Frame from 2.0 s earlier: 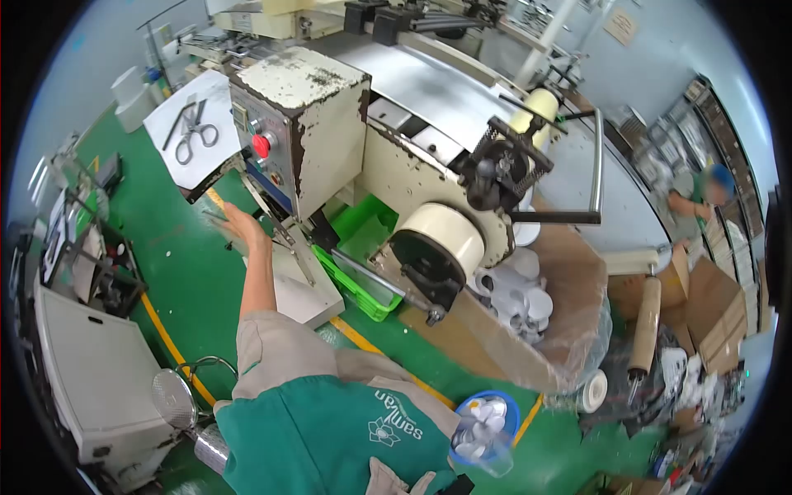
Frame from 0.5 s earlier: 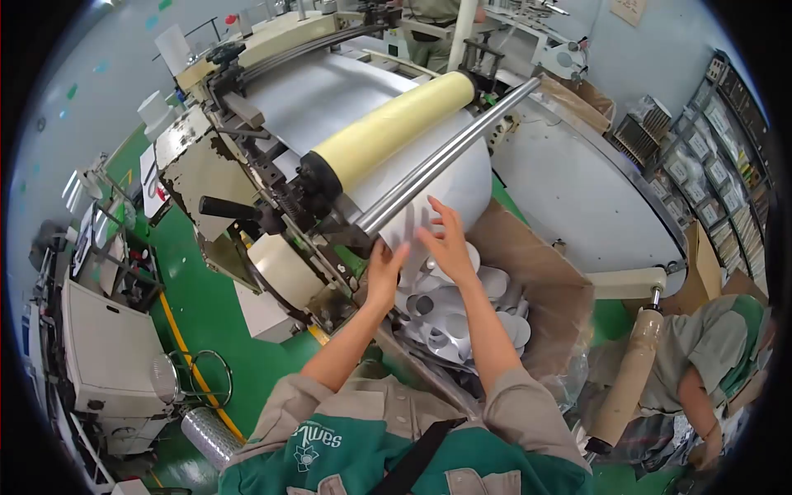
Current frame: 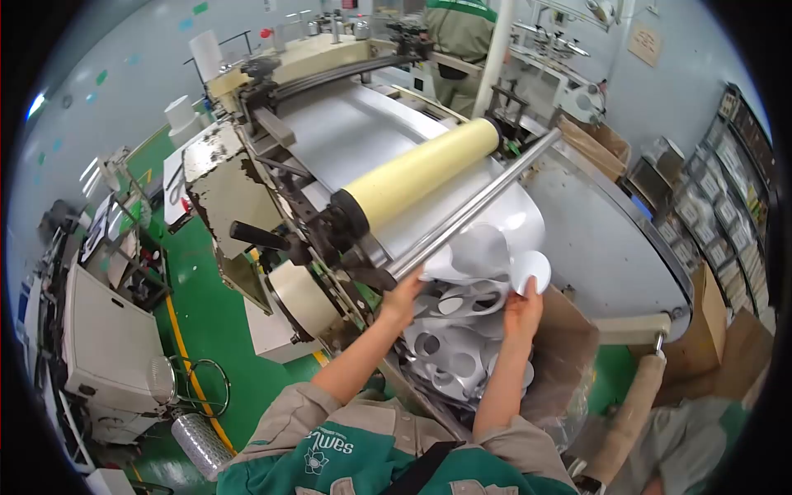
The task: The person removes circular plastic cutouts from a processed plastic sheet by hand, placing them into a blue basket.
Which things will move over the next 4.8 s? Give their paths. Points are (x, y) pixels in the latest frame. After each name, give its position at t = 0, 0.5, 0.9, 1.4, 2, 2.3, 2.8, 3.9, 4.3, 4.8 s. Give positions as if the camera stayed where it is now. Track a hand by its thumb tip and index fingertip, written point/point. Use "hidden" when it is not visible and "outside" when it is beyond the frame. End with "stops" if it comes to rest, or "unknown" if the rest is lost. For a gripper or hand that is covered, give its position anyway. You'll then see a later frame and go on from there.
long white plastic sheet with circular cuts: (476, 235) (468, 241) (464, 252) (456, 249) (444, 236) (445, 234) (440, 236) (441, 227) (446, 243) (460, 242)
stack of white plastic discs: (530, 272) (452, 272) (502, 275) (531, 276) (482, 263) (487, 253) (464, 259) (511, 260) (460, 263) (506, 283)
left hand: (417, 262)/(418, 257) (436, 280)/(441, 272) (414, 261)/(416, 256) (395, 266)/(401, 259) (401, 261)/(412, 263) (391, 237)/(394, 235) (423, 291)/(431, 287) (386, 236)/(390, 228) (408, 260)/(416, 254) (399, 248)/(407, 242)
right hand: (534, 280)/(532, 271) (455, 278)/(455, 266) (508, 279)/(518, 261) (536, 281)/(532, 274) (490, 261)/(494, 249) (487, 252)/(497, 234) (454, 275)/(453, 259) (516, 260)/(513, 251) (464, 265)/(464, 251) (512, 287)/(504, 279)

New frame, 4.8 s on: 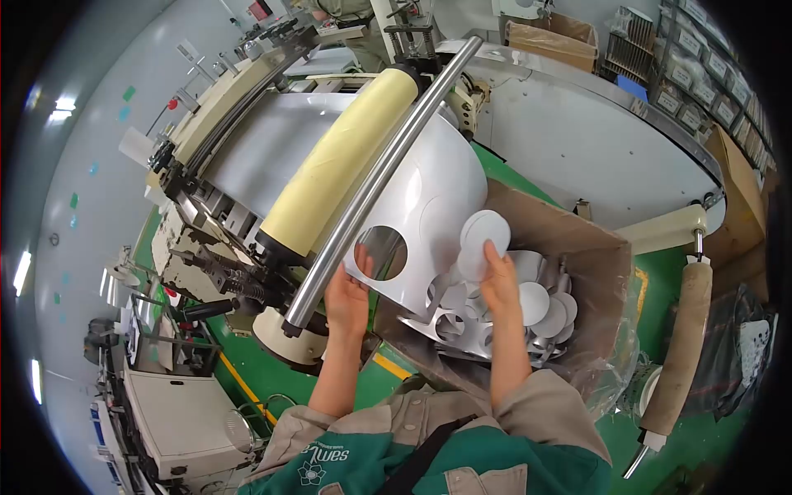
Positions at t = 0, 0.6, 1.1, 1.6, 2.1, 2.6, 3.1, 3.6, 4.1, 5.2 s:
long white plastic sheet with circular cuts: (421, 210) (441, 203) (430, 198) (425, 194) (433, 192) (431, 200) (424, 196) (426, 214) (429, 198) (423, 206)
stack of white plastic discs: (484, 241) (409, 261) (428, 256) (446, 245) (402, 248) (468, 242) (394, 254) (484, 243) (414, 258) (467, 247)
left hand: (335, 261)/(348, 246) (382, 281)/(389, 266) (334, 251)/(351, 239) (361, 268)/(368, 253) (346, 257)/(359, 242) (350, 262)/(359, 248) (371, 271)/(383, 256) (325, 252)/(337, 237) (385, 279)/(394, 267) (345, 264)/(362, 246)
right hand: (490, 245)/(481, 235) (414, 264)/(411, 246) (435, 264)/(432, 243) (456, 251)/(451, 245) (406, 251)/(404, 232) (478, 238)/(466, 232) (399, 252)/(405, 237) (488, 243)/(484, 231) (422, 255)/(419, 243) (477, 245)/(467, 241)

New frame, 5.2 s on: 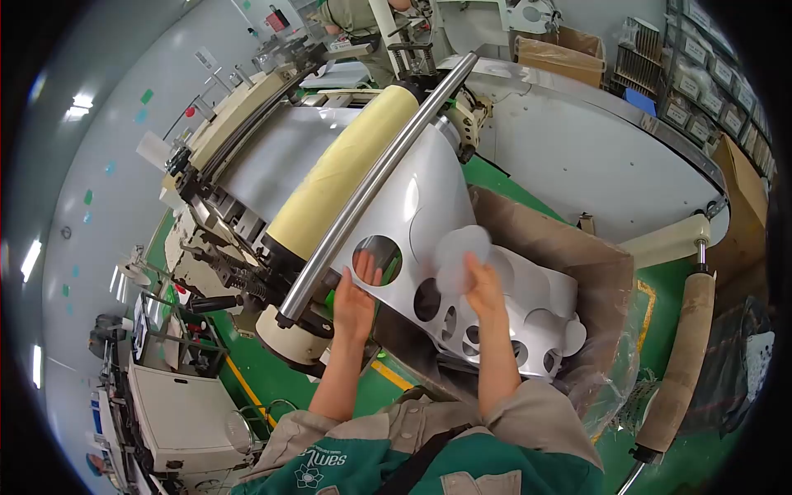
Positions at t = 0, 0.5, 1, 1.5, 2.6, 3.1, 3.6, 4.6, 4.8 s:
long white plastic sheet with circular cuts: (418, 217) (423, 200) (411, 206) (438, 209) (429, 205) (422, 216) (422, 217) (418, 226) (420, 215)
stack of white plastic discs: (462, 257) (390, 259) (489, 249) (397, 260) (419, 261) (432, 260) (483, 260) (484, 265) (422, 267)
left hand: (342, 269)/(360, 253) (361, 274)/(377, 259) (327, 260)/(342, 247) (369, 273)/(380, 262) (363, 276)/(376, 264) (374, 274)/(384, 261) (344, 265)/(358, 253) (352, 266)/(366, 257) (364, 270)/(374, 261)
right hand: (471, 256)/(463, 252) (391, 255)/(398, 240) (498, 247)/(492, 238) (400, 262)/(408, 243) (429, 258)/(424, 252) (437, 260)/(436, 248) (488, 263)/(480, 254) (495, 263)/(489, 253) (426, 271)/(428, 255)

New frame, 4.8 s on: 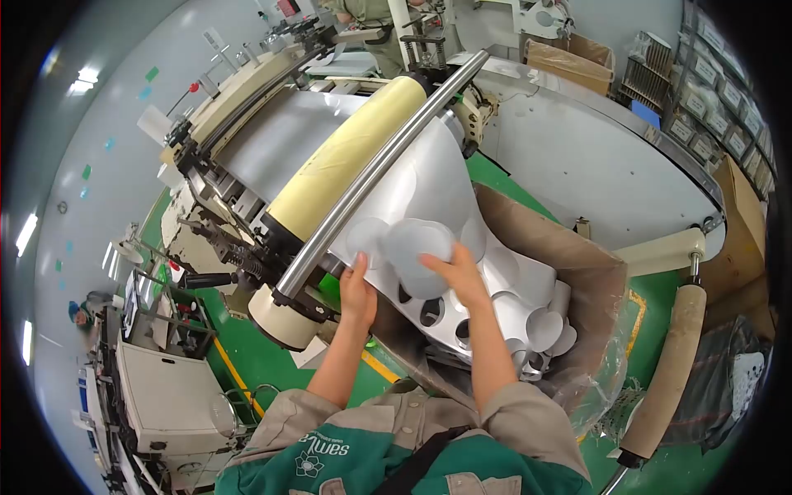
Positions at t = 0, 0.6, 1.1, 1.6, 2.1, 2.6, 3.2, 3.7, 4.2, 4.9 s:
stack of white plastic discs: (420, 255) (469, 252) (412, 251) (419, 253) (470, 249) (395, 258) (418, 265) (396, 258) (464, 258) (483, 272)
left hand: (361, 255)/(372, 247) (331, 245)/(344, 232) (365, 267)/(381, 256) (346, 252)/(358, 238) (341, 252)/(360, 240) (368, 270)/(378, 261) (383, 277)/(394, 270) (365, 263)/(379, 258) (343, 251)/(355, 244) (343, 248)/(357, 238)
right hand: (424, 259)/(426, 244) (474, 252)/(470, 241) (421, 245)/(417, 237) (422, 252)/(424, 236) (477, 251)/(469, 243) (393, 257)/(402, 241) (421, 264)/(419, 253) (399, 255)/(397, 247) (473, 258)/(470, 247) (503, 272)/(495, 263)

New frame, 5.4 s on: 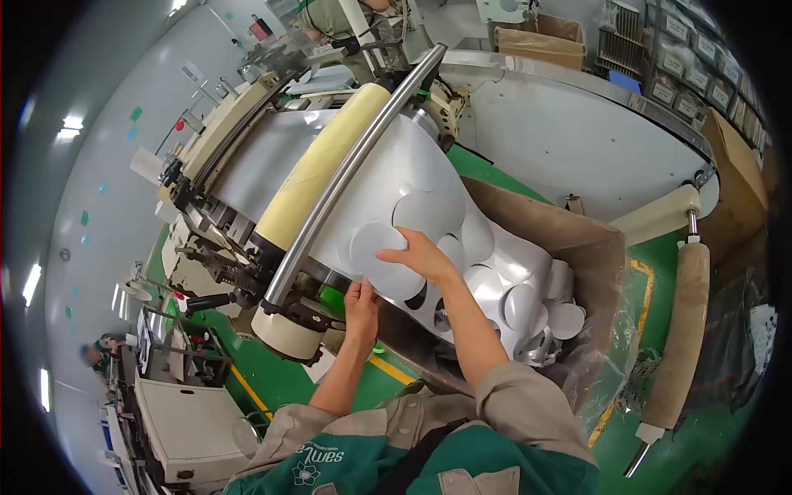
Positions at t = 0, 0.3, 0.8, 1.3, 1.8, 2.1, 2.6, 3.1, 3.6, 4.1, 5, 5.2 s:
long white plastic sheet with circular cuts: (402, 204) (398, 199) (395, 198) (394, 204) (400, 199) (398, 204) (402, 196) (405, 212) (406, 200) (386, 208) (404, 216) (410, 214)
stack of white plastic discs: (386, 259) (422, 260) (380, 261) (433, 249) (382, 259) (447, 257) (376, 259) (461, 260) (393, 256) (377, 250) (472, 211) (473, 203)
left hand: (365, 276)/(371, 269) (363, 273)/(371, 255) (354, 274)/(362, 269) (326, 258)/(337, 247) (357, 272)/(368, 268) (335, 262)/(350, 252) (348, 267)/(360, 258) (340, 261)/(353, 252) (343, 265)/(361, 255) (345, 264)/(357, 253) (395, 235)/(407, 227) (393, 232)/(408, 221)
right hand: (380, 256)/(379, 239) (433, 258)/(426, 251) (375, 258)/(377, 246) (436, 250)/(437, 239) (382, 258)/(399, 234) (456, 247)/(447, 240) (369, 252)/(376, 242) (474, 260)/(467, 255) (400, 245)/(398, 239) (369, 238)/(375, 229) (477, 217)/(463, 169) (480, 214)/(471, 192)

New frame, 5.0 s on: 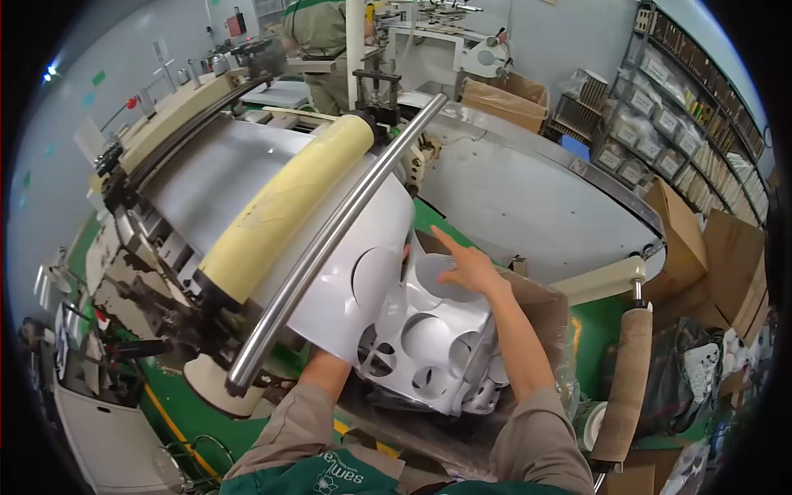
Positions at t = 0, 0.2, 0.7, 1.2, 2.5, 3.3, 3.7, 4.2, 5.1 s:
long white plastic sheet with circular cuts: (359, 266) (366, 265) (363, 284) (360, 290) (370, 278) (388, 310) (408, 323) (408, 340) (380, 308)
stack of white plastic discs: (441, 275) (438, 264) (464, 368) (482, 349) (397, 341) (479, 402) outside outside hidden
left hand: (348, 286)/(360, 277) (347, 282)/(362, 272) (354, 345)/(359, 334) (395, 371)/(386, 353) (366, 359)/(380, 356) (348, 338)/(351, 330) (358, 332)/(355, 327) (400, 369)/(395, 360) (420, 382)/(422, 376)
right hand: (444, 281)/(438, 230) (444, 276)/(437, 252) (470, 378)/(477, 335) (490, 347)/(487, 334) (396, 337)/(395, 318) (476, 401)/(486, 395) outside outside (520, 399)/(523, 388)

